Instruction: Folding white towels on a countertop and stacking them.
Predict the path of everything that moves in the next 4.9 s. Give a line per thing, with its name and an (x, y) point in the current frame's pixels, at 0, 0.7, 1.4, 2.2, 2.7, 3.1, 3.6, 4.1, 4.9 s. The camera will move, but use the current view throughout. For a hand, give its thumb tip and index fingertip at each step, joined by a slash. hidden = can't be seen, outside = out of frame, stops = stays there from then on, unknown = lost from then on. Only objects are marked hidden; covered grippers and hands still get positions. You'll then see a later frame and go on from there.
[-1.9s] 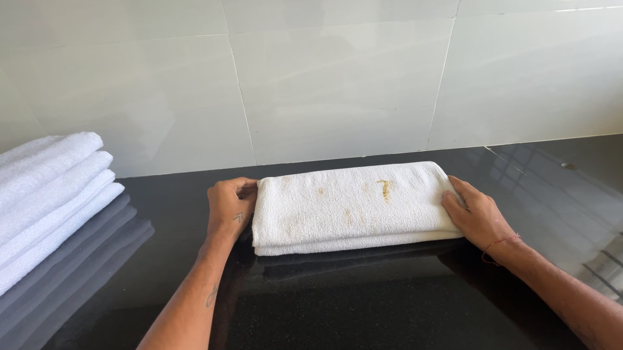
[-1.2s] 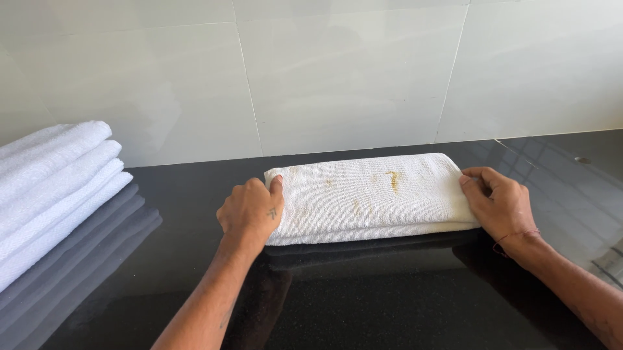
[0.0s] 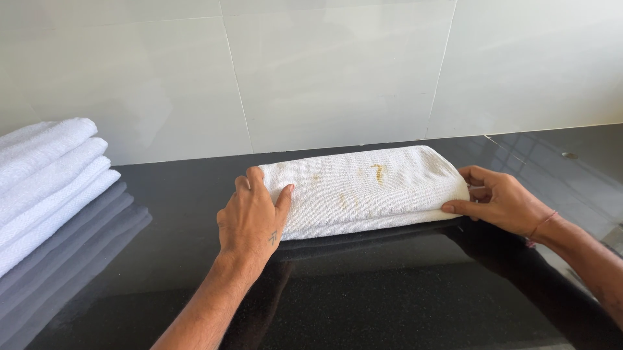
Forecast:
folded white towel with yellow stains: (358, 192) (356, 190) (348, 187) (341, 190) (296, 217) (181, 220) outside outside outside
left hand: (290, 190)/(258, 182) (261, 184)/(260, 180) (319, 196)/(281, 164) (263, 197)/(260, 204) (189, 207)/(208, 211) (45, 239)/(96, 224) outside outside outside
right hand: (447, 205)/(453, 177) (442, 180)/(452, 183) (421, 181)/(424, 157) (419, 185)/(437, 178) (379, 187)/(378, 184) (308, 159)/(311, 162) (180, 121)/(196, 147) outside/(53, 101) outside/(12, 75)

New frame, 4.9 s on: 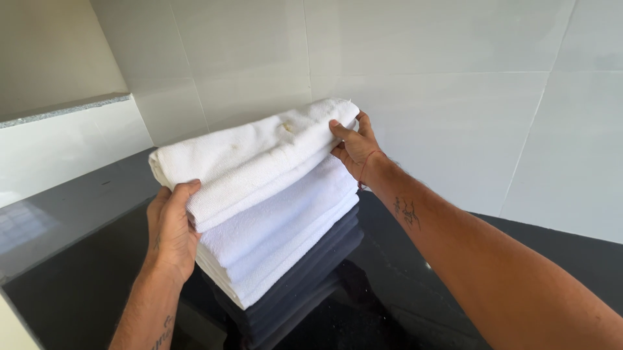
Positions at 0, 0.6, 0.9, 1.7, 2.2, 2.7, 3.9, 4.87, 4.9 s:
folded white towel with yellow stains: (259, 160) (262, 177) (276, 177) (286, 191) (287, 184) (289, 171) stops
left hand: (195, 182)/(198, 184) (204, 196)/(198, 209) (219, 201)/(206, 202) (275, 173)/(223, 167) (288, 197)/(228, 183) (289, 233)/(206, 190) (286, 258)/(209, 234) (415, 265)/(386, 230) (437, 262)/(411, 226)
right hand: (329, 124)/(349, 114) (331, 141)/(354, 131) (347, 144)/(363, 125) (300, 149)/(301, 126) (309, 149)/(311, 138) (394, 167)/(395, 169) (348, 182)/(349, 200) (499, 221)/(495, 221) (508, 225)/(505, 223)

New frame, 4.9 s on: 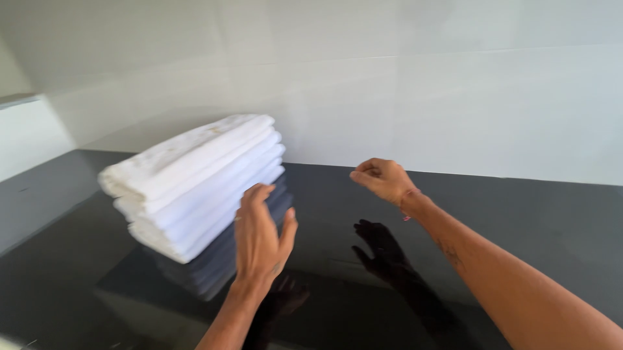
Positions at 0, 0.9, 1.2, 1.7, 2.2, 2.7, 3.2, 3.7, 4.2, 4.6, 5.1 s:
left hand: (291, 211)/(265, 187) outside outside outside outside outside outside outside outside outside (567, 92)/(587, 81)
right hand: (353, 176)/(357, 175) outside outside unknown

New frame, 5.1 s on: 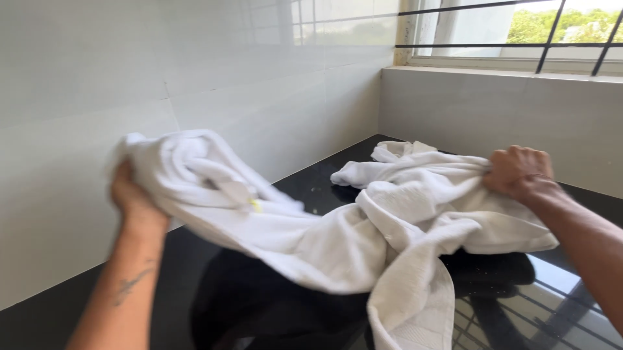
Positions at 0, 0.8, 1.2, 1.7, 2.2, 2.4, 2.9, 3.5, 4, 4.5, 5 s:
large white towel with yellow tag: (311, 248) (312, 253) (297, 245) (217, 252) (213, 255) (208, 257) (216, 264) (211, 265) (212, 261) (190, 269) (149, 280)
crumpled white towel: (467, 199) (455, 190) (455, 190) (443, 183) (451, 145) (447, 157) (452, 159) (471, 140) (423, 173) (236, 220) (236, 220)
left hand: (124, 161)/(144, 145) (301, 239)/(243, 193) (305, 251)/(266, 192) (152, 244)/(139, 241) (146, 246)/(138, 247) (149, 248)/(138, 249) (151, 252)/(139, 253) (153, 255)/(145, 254) (155, 256)/(148, 254) (165, 274)/(143, 265) (116, 296)/(84, 285)
right hand: (487, 178)/(495, 174) (377, 232)/(390, 224) (291, 184)/(287, 191) (395, 212)/(404, 169) (498, 85)/(537, 67) (461, 112)/(491, 86) (472, 145)/(488, 121) (468, 91)/(488, 72) (419, 159)/(447, 140) (250, 249)/(258, 200) (250, 252)/(249, 217)

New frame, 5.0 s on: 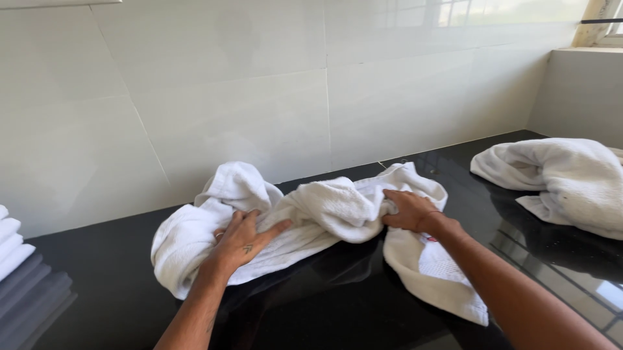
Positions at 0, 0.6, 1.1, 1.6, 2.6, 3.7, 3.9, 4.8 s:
large white towel with yellow tag: (311, 222) (282, 235) (267, 229) (254, 253) (271, 245) (276, 261) (266, 267) (247, 224)
left hand: (285, 227)/(257, 215) (133, 228)/(143, 225) (49, 261)/(28, 271) (31, 295)/outside (164, 265)/(160, 249) (140, 258)/(92, 281) (119, 273)/(47, 270) outside
right hand: (384, 222)/(384, 191) (394, 211)/(399, 184) (403, 196)/(405, 180) (406, 201)/(420, 198) (381, 217)/(377, 190) (452, 205)/(463, 199) (428, 202)/(434, 176) (371, 222)/(390, 196)

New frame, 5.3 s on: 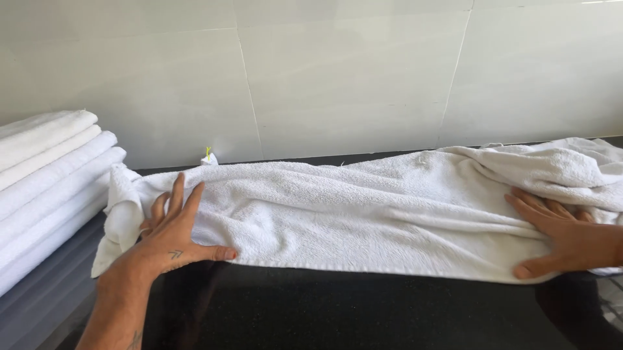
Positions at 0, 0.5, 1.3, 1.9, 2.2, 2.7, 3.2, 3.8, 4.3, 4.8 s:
large white towel with yellow tag: (365, 216) (372, 229) (358, 232) (355, 255) (350, 247) (350, 248) (343, 247) (349, 242) (352, 249) (357, 252)
left hand: (233, 262)/(199, 189) (243, 269)/(222, 261) (190, 238)/(199, 202) (150, 177)/(137, 173) (205, 191)/(176, 157) (206, 210)/(166, 196) (165, 207)/(152, 197) (172, 250)/(159, 219) (154, 311)/(155, 260) (248, 196)/(243, 199)
right hand: (511, 265)/(510, 198) (560, 238)/(578, 207) (396, 265)/(391, 253) (431, 290)/(431, 280) (430, 306)/(444, 298) (436, 313)/(463, 320) (403, 291)/(435, 305) (389, 300)/(381, 239) outside/(359, 307) unknown

